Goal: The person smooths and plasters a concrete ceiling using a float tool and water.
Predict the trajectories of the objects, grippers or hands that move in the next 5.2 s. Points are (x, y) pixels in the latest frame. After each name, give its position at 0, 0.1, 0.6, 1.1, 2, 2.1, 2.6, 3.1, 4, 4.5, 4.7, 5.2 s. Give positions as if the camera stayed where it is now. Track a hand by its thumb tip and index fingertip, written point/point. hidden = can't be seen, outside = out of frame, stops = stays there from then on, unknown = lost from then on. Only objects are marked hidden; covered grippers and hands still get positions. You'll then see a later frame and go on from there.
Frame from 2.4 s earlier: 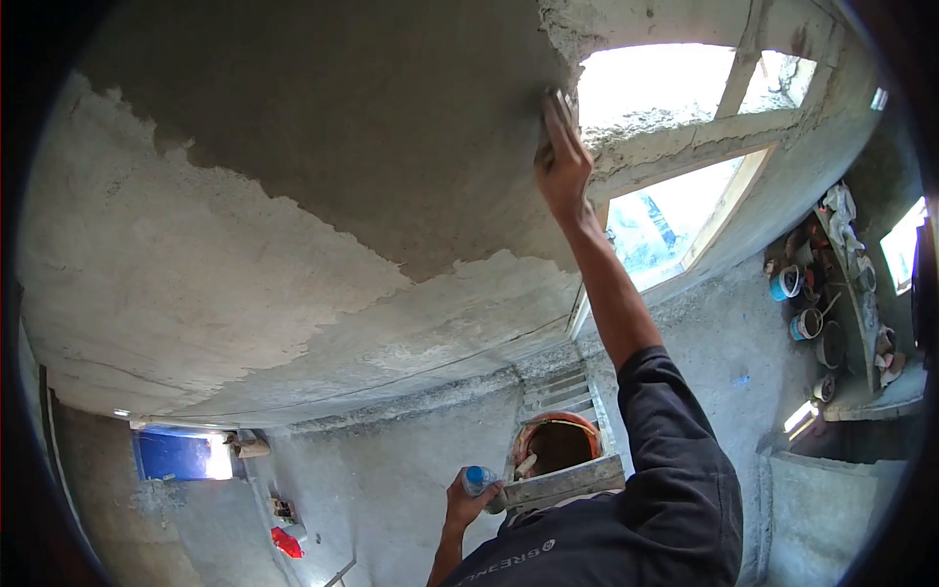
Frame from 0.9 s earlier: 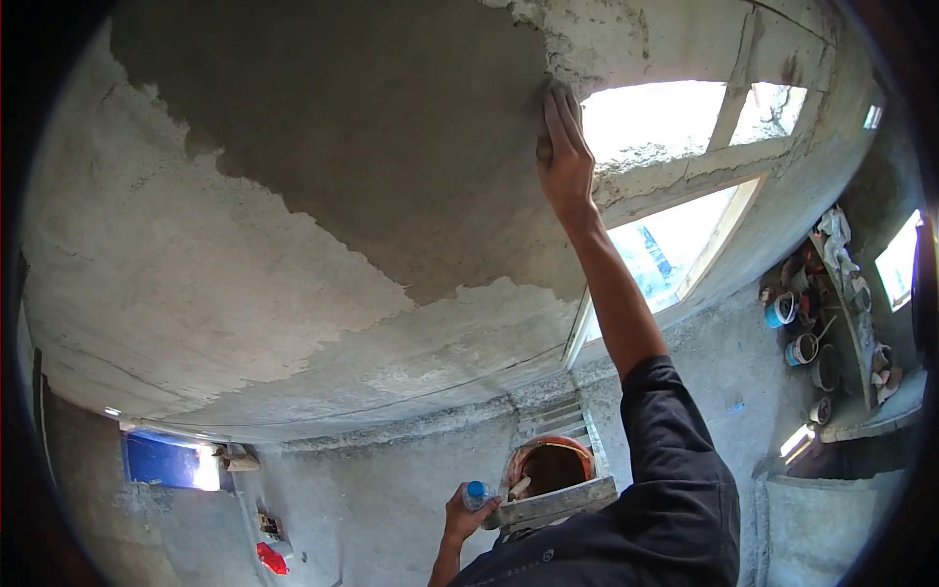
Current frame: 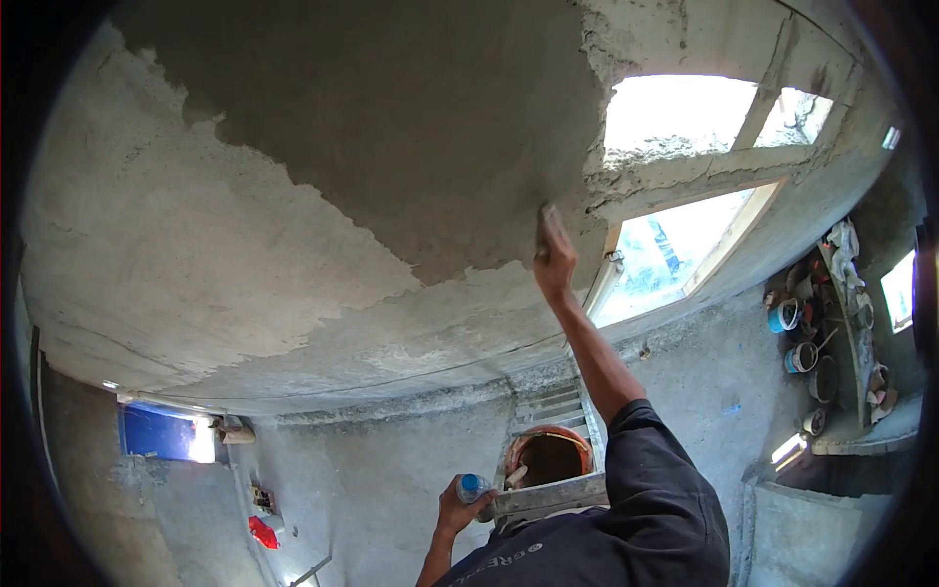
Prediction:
small dark smoothing pad: (544, 229) (565, 185) (563, 216) (567, 189) (532, 446) (538, 449) (556, 437) (641, 406) (588, 441) (586, 453) stops
clear plastic water bottle with blue cap: (475, 492) (474, 492) (475, 495) (476, 496) (489, 490) (496, 492) (502, 500) (525, 479) (465, 463) (490, 471) stops
left hand: (495, 493)/(477, 486) (494, 494)/(476, 487) (494, 496)/(476, 489) (492, 495)/(476, 489) (518, 485)/(496, 464) (527, 488)/(505, 462) (546, 486)/(515, 462) (551, 480)/(524, 458) (473, 461)/(455, 462) (500, 474)/(482, 471) stops
right hand: (545, 231)/(542, 208) (567, 193)/(567, 166) (560, 221)/(568, 194) (561, 196)/(579, 168) (536, 438)/(530, 434) (542, 441)/(535, 437) (560, 429)/(556, 423) (639, 404)/(642, 397) (591, 437)/(594, 437) (587, 451)/(590, 446) stops

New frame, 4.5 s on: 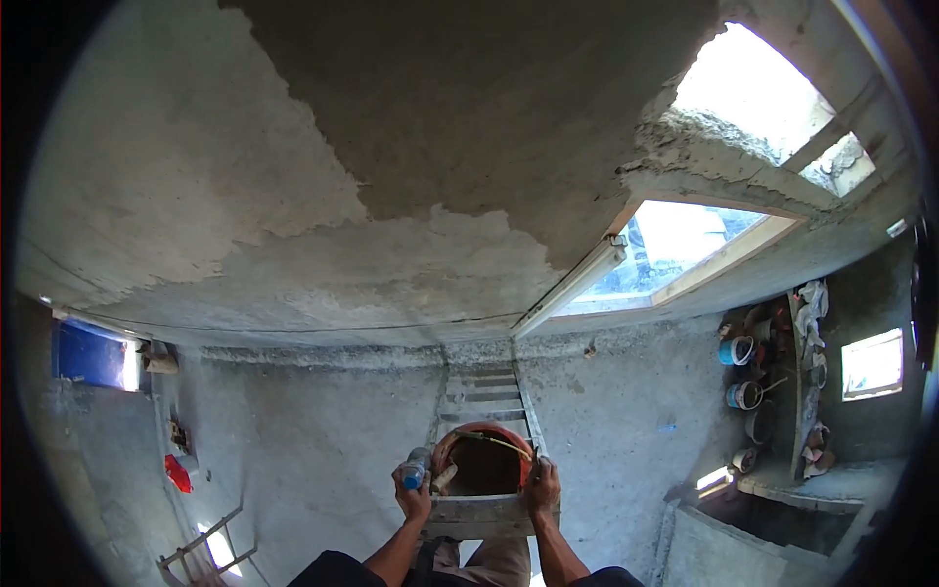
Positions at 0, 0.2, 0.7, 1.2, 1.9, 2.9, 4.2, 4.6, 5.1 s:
small dark smoothing pad: (536, 467) (537, 467) (539, 467) (538, 467) (531, 468) (534, 464) (518, 438) (532, 429) (566, 400)
clear plastic water bottle with blue cap: (415, 468) (417, 467) (419, 467) (415, 467) (415, 470) (368, 471) (454, 455) (460, 448) (441, 453)
left hand: (427, 473)/(405, 466) (430, 475)/(407, 466) (427, 472)/(407, 466) (424, 476)/(403, 468) (427, 473)/(406, 469) (366, 467)/(342, 467) (482, 470)/(478, 447) (490, 460)/(486, 433) (464, 452)/(437, 437)
right hand: (537, 465)/(540, 459) (539, 463)/(542, 459) (541, 465)/(545, 461) (540, 469)/(542, 463) (533, 470)/(538, 468) (538, 474)/(541, 464) (525, 435)/(518, 429) (538, 424)/(534, 418) (570, 393)/(565, 384)

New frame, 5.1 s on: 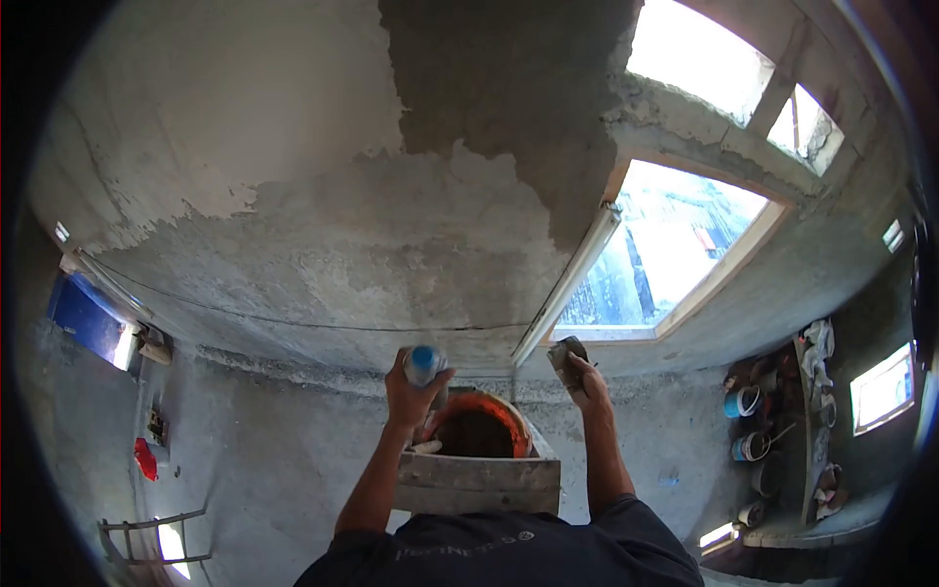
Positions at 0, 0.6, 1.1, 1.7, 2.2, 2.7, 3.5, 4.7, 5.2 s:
small dark smoothing pad: (568, 362) (561, 97) (512, 67) (555, 24) (536, 42) (534, 80) (550, 26) (512, 114) (505, 117)
clear plastic water bottle with blue cap: (427, 373) (384, 411) (410, 434) (415, 433) (407, 428) (393, 397) (402, 398) (410, 400) (412, 403)
left hand: (453, 373)/(425, 355) (407, 403)/(377, 398) (432, 432)/(413, 419) (434, 433)/(416, 418) (433, 427)/(411, 414) (423, 389)/(390, 377) (430, 396)/(398, 382) (437, 399)/(406, 384) (440, 401)/(409, 386)
right hand: (572, 352)/(566, 346) (558, 104)/(565, 89) (518, 83)/(506, 47) (541, 45)/(547, 9) (529, 65)/(527, 24) (530, 94)/(533, 58) (547, 45)/(546, 8) (519, 129)/(508, 99) (515, 132)/(506, 99)

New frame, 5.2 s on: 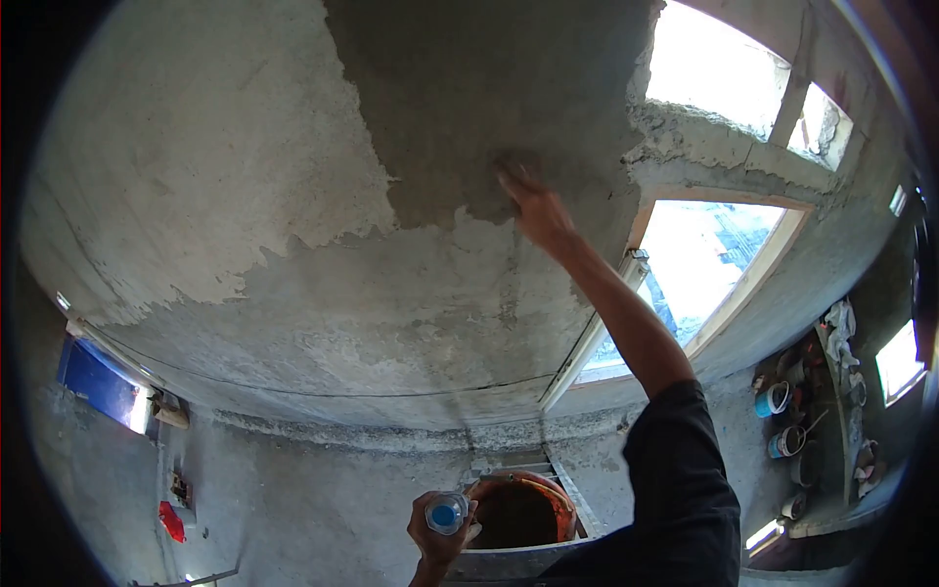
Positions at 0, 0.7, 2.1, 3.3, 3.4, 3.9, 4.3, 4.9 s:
small dark smoothing pad: (511, 175) (554, 111) (609, 334) (544, 467) (544, 468) (552, 465) (591, 448) (579, 186)
clear plastic water bottle with blue cap: (448, 514) (447, 516) (436, 517) (464, 489) (464, 491) (467, 482) (477, 458) (413, 484)
left hand: (477, 507)/(442, 498) (478, 510)/(441, 499) (464, 512)/(428, 499) (491, 486)/(494, 471) (494, 482)/(496, 470) (495, 475)/(498, 461) (499, 459)/(478, 436) (435, 478)/(406, 469)
right hand: (525, 191)/(510, 153) (549, 136)/(549, 96) (610, 330)/(606, 321) (545, 462)/(537, 455) (546, 463)/(538, 457) (555, 461)/(549, 458) (593, 441)/(585, 433) (576, 189)/(577, 168)

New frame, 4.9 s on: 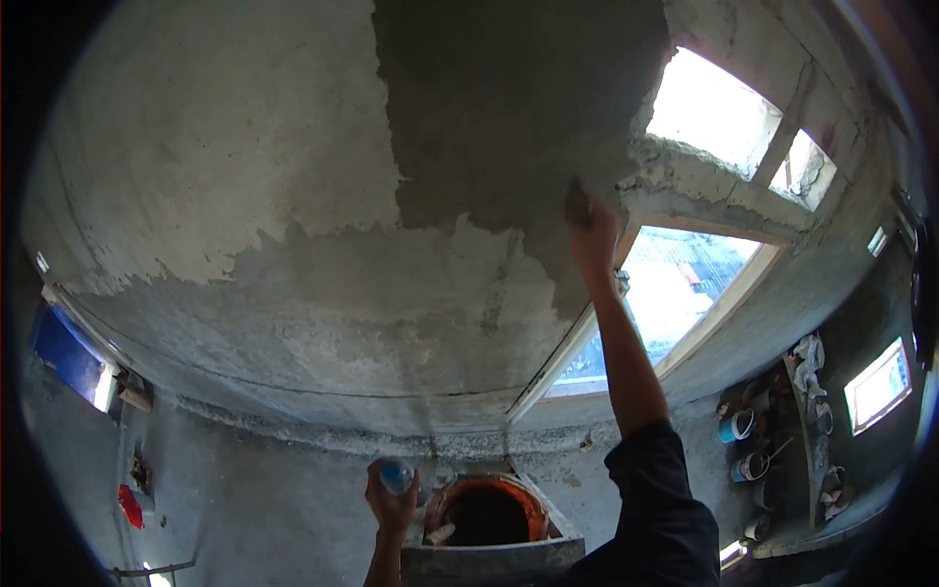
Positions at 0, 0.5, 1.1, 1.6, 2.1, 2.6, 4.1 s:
small dark smoothing pad: (578, 205) (510, 126) (581, 61) (530, 134) (583, 66) (571, 67) (594, 98)
clear plastic water bottle with blue cap: (396, 478) (377, 483) (386, 479) (389, 481) (396, 481) (398, 483) (399, 490)
left hand: (418, 474)/(390, 463) (393, 475)/(364, 468) (406, 472)/(373, 463) (409, 474)/(379, 463) (417, 476)/(388, 465) (418, 478)/(388, 468) (418, 482)/(391, 473)
right hand: (575, 208)/(579, 189) (508, 151)/(502, 109) (570, 78)/(581, 38) (528, 145)/(530, 114) (589, 82)/(598, 46) (562, 87)/(574, 57) (588, 102)/(600, 75)

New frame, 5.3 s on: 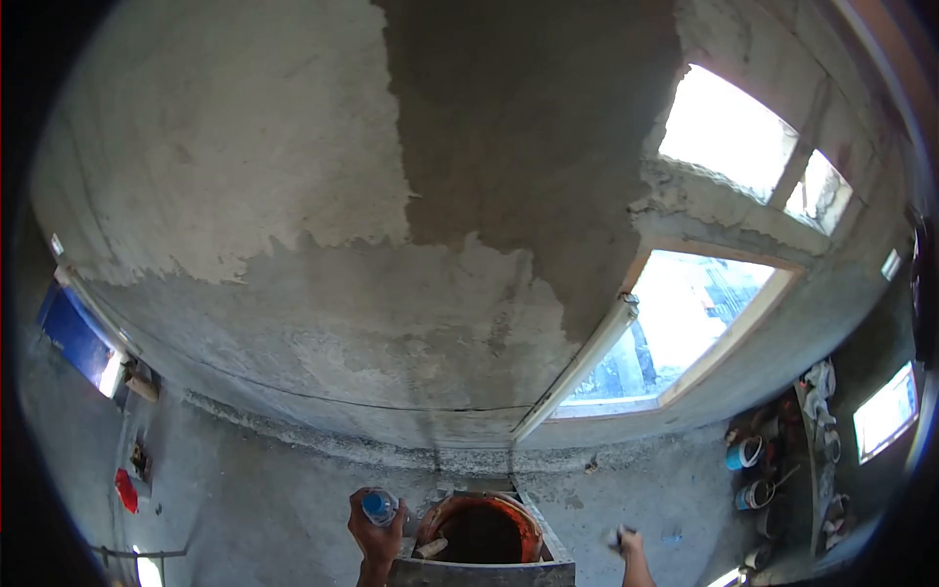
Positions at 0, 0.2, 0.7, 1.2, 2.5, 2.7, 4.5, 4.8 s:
small dark smoothing pad: (618, 540) (620, 433) (613, 76) (611, 78) (581, 140) (582, 140) (645, 477) (615, 545)
right hand: (617, 527)/(619, 527) (623, 420)/(619, 414) (614, 86)/(619, 57) (610, 99)/(609, 61) (576, 148)/(590, 91) (578, 146)/(590, 90) (640, 468)/(638, 467) (613, 535)/(611, 540)

